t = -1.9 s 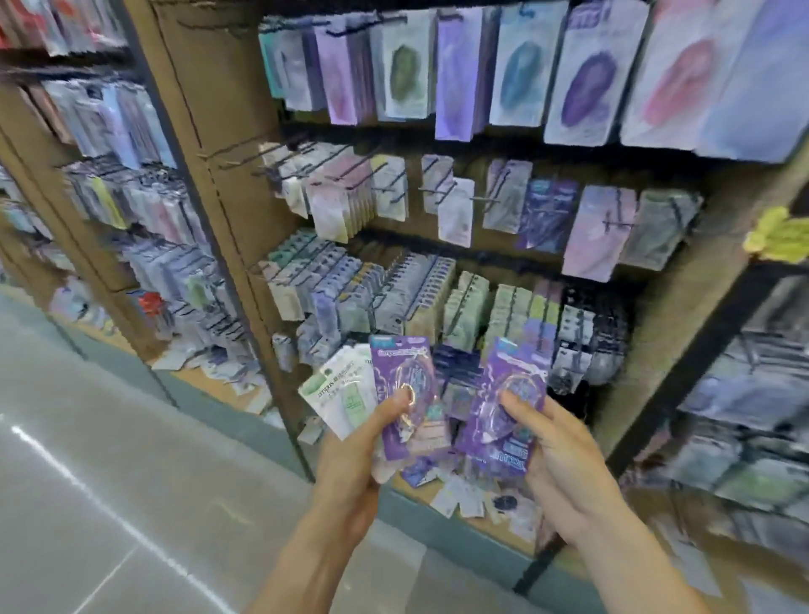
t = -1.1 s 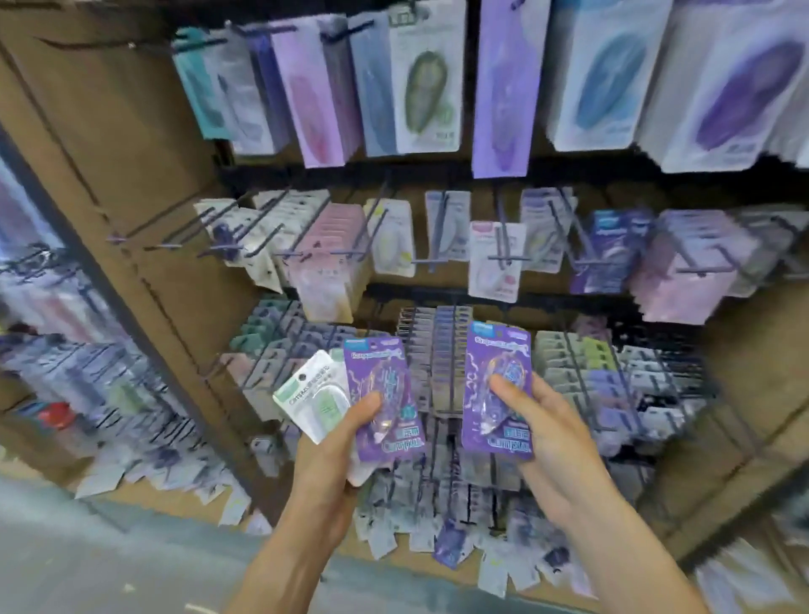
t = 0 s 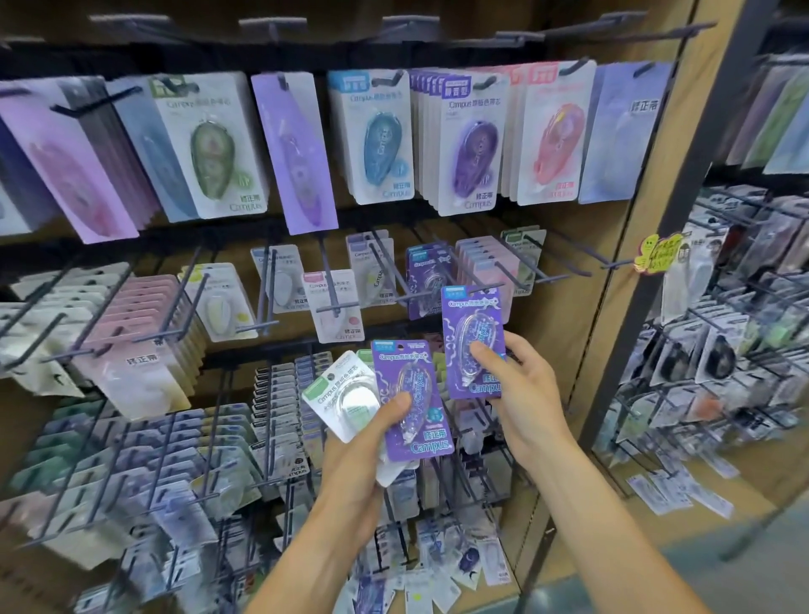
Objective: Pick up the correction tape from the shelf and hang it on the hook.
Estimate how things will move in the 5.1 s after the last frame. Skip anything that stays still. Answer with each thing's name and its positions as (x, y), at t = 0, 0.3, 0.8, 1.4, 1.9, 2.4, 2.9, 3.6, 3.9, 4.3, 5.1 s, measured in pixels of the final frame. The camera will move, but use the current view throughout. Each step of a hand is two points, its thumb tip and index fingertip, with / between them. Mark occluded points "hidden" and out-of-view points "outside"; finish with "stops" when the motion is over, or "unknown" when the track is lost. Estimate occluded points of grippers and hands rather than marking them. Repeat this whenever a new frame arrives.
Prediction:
purple correction tape pack: (474, 342) (471, 342) (435, 289) (440, 284) (440, 284) (440, 284) hidden hidden hidden hidden hidden
purple correction tape pack: (411, 399) (416, 396) (414, 393) (438, 399) (476, 346) (473, 341) (439, 294) stops
white and green correction tape pack: (355, 408) (359, 404) (357, 402) (387, 406) (386, 423) (385, 427) (352, 441) (333, 441) (392, 429) (562, 380) (612, 316)
white and green correction tape pack: hidden hidden hidden hidden (415, 379) (412, 382) (383, 392) (299, 482) (312, 458) (404, 441) (491, 406)
white and green correction tape pack: hidden hidden hidden hidden hidden hidden hidden (277, 447) (274, 442) (357, 425) (433, 392)
left hand: (413, 404)/(401, 385) (417, 400)/(408, 381) (415, 395)/(398, 376) (445, 404)/(427, 380) (425, 396)/(409, 382) (426, 404)/(403, 384) (400, 423)/(386, 405) (311, 447)/(337, 434) (315, 446)/(323, 419) (392, 432)/(398, 411) (469, 400)/(472, 384)
right hand: (474, 345)/(477, 337) (472, 343)/(473, 339) (432, 295)/(450, 319) (440, 416)/(455, 391) (483, 365)/(498, 336) (479, 350)/(495, 335) (448, 333)/(458, 351) (358, 455)/(374, 429) (408, 448)/(422, 425) (561, 404)/(558, 388) (600, 338)/(601, 331)

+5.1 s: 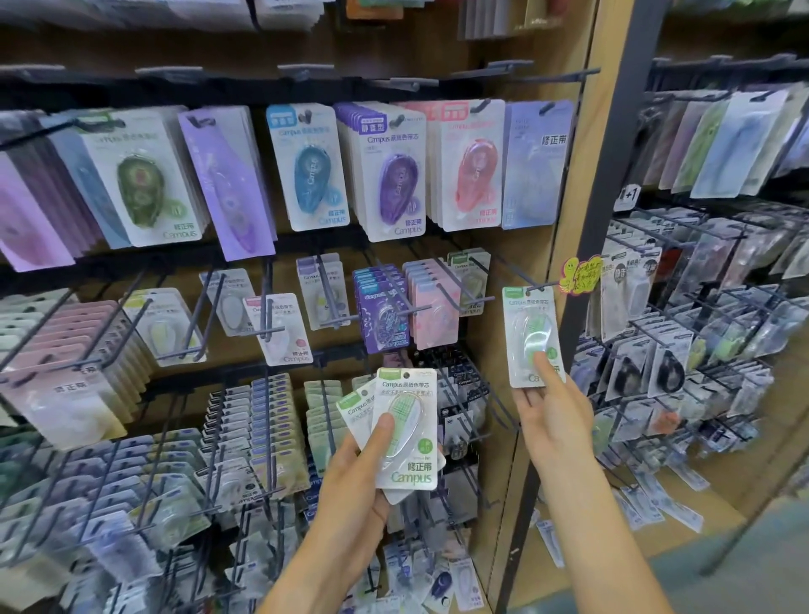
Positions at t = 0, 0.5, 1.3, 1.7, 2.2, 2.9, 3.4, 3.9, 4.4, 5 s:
white and green correction tape pack: (533, 335) (531, 338) (475, 286) (475, 286) (475, 286) (475, 286) hidden hidden hidden hidden
white and green correction tape pack: (406, 428) (413, 425) (416, 421) (481, 419) (530, 337) (507, 325) (478, 289) stops
white and green correction tape pack: (360, 414) (368, 412) (368, 407) (430, 409) (425, 426) (425, 422) (431, 418) (529, 357) (531, 335) (530, 336)
left hand: (393, 422)/(402, 405) (401, 420)/(407, 404) (408, 419)/(408, 401) (471, 415)/(457, 391) (435, 416)/(428, 392) (435, 412)/(430, 391) (433, 418)/(439, 398) (501, 393)/(483, 362) (456, 417)/(456, 400) (445, 420)/(448, 403)
right hand: (530, 356)/(533, 350) (531, 358)/(533, 350) (494, 328)/(498, 342) (480, 430)/(490, 414) (535, 349)/(533, 337) (506, 335)/(509, 335) (502, 344)/(504, 358) (531, 375)/(527, 364) (526, 351)/(528, 342) (528, 352)/(534, 345)

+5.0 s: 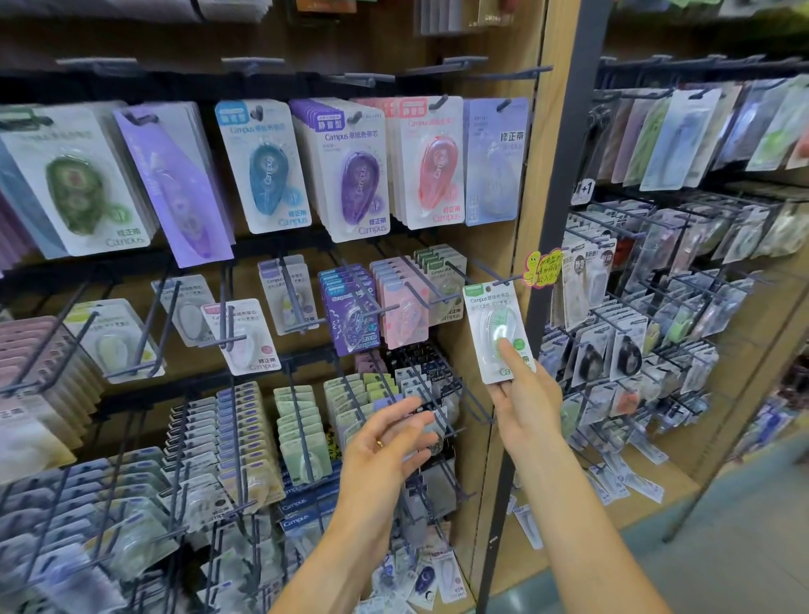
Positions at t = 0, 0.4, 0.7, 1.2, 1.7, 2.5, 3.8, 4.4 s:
white and green correction tape pack: (498, 330) (495, 328) (468, 302) (454, 303) hidden hidden hidden hidden
white and lilac correction tape pack: hidden hidden hidden hidden (650, 487) (650, 487) (638, 481) (648, 454)
left hand: (418, 420)/(421, 402) (490, 327)/(479, 320) (463, 312)/(449, 311) (454, 510)/(459, 502) outside outside (625, 486)/(606, 468) (598, 496)/(587, 492)
right hand: (497, 346)/(502, 339) (491, 344)/(495, 340) (459, 323)/(463, 330) (522, 517)/(526, 520) outside outside (640, 483)/(638, 468) (644, 459)/(649, 451)

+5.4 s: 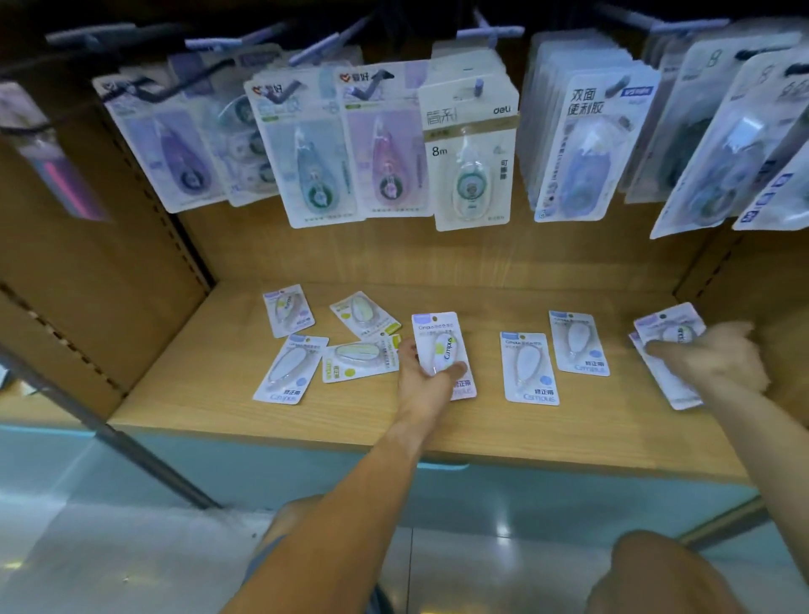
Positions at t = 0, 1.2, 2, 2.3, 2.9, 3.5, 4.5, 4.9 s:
white and yellow correction tape pack: (360, 358) (360, 358) (360, 358) (360, 358) (360, 358) hidden (358, 361) (401, 360)
white and yellow correction tape pack: (365, 315) (365, 315) (365, 315) (365, 315) (365, 315) (365, 315) (375, 332) (379, 340)
white and lilac correction tape pack: (288, 310) (282, 310) (399, 360) (506, 375) (497, 374) (364, 374) (295, 393) (324, 386)
white and lilac correction tape pack: (442, 354) (203, 368) (326, 388) (438, 407) (422, 385) (311, 370) (237, 391) (266, 373)
white and lilac correction tape pack: (676, 337) (223, 344) (348, 362) (455, 381) (458, 372) hidden hidden hidden
left hand: (463, 370)/(433, 342) (226, 340)/(224, 336) (367, 373)/(354, 351) (474, 383)/(471, 377) (427, 347)/(428, 346) (362, 354)/(378, 361) (280, 371)/(299, 366) (320, 369)/(326, 365)
right hand: (638, 343)/(713, 345) (265, 294)/(275, 311) (376, 358)/(379, 342) (493, 379)/(487, 370) (487, 380)/(480, 362) (399, 325)/(393, 323) (353, 383)/(366, 350) (406, 380)/(404, 328)

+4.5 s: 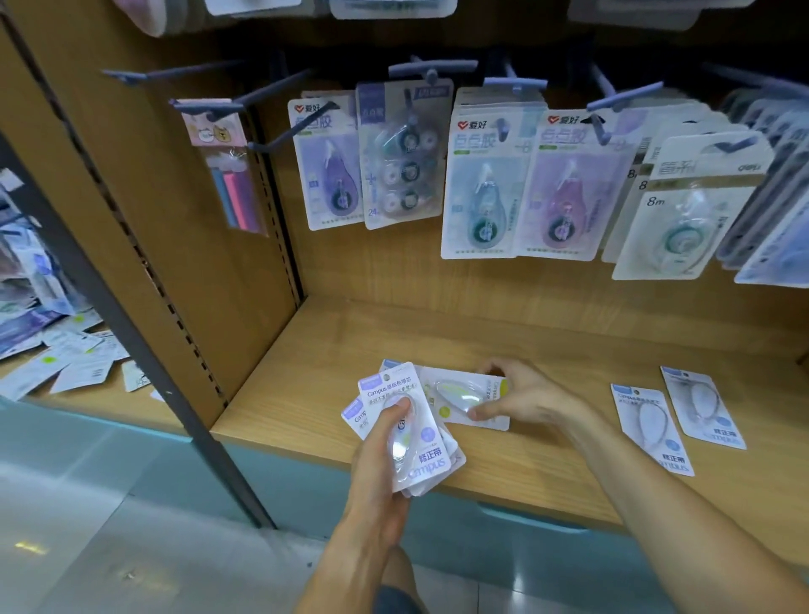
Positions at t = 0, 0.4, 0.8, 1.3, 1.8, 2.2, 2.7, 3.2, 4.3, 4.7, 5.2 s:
white and yellow correction tape pack: (465, 398) (529, 405) (564, 400) (587, 411) (747, 366) hidden hidden hidden hidden hidden hidden
white and yellow correction tape pack: (485, 368) (497, 380) (530, 383) (571, 387) (577, 262) hidden hidden hidden hidden hidden hidden
white and lilac correction tape pack: (404, 425) (444, 422) (498, 400) (518, 431) (589, 424) hidden hidden hidden hidden hidden hidden
white and lilac correction tape pack: (363, 419) (399, 404) (456, 384) hidden hidden hidden hidden hidden hidden hidden hidden
left hand: (419, 405)/(421, 399) (462, 409)/(457, 403) (522, 407)/(497, 376) (546, 463)/(516, 370) (708, 419)/(620, 407) unknown
right hand: (467, 422)/(475, 387) (536, 428)/(534, 372) (555, 408)/(559, 376) (565, 437)/(559, 400) (674, 417)/(659, 368) unknown

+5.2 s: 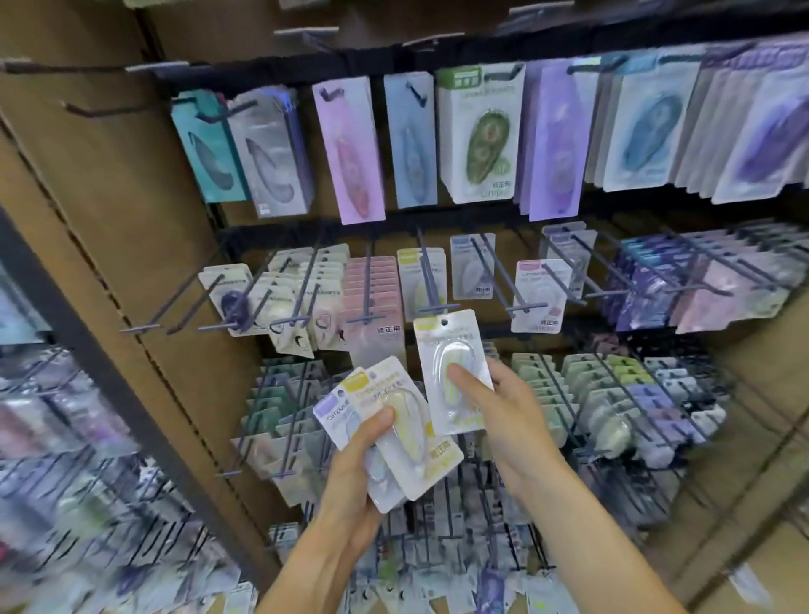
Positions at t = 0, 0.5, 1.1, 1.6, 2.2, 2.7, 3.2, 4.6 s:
white and yellow correction tape pack: (454, 372) (430, 366) (442, 379) (438, 367) (422, 289) (413, 289) (413, 289) hidden
white and yellow correction tape pack: (403, 425) (380, 430) (377, 433) (378, 435) (381, 433) (411, 439) (448, 379) (416, 293)
white and lilac correction tape pack: (353, 437) (333, 441) (331, 444) (329, 447) (331, 443) (371, 453) (373, 461) (422, 475)
left hand: (395, 413)/(399, 391) (373, 416)/(381, 393) (369, 418)/(380, 394) (373, 424)/(381, 397) (375, 427)/(384, 400) (415, 427)/(420, 414) (389, 435)/(404, 424) (441, 442)/(454, 448)
right hand: (451, 366)/(444, 361) (430, 358)/(425, 348) (447, 377)/(440, 358) (441, 365)/(436, 347) (421, 303)/(422, 303) (405, 454)/(425, 415) (440, 393)/(455, 367) (410, 502)/(435, 449)

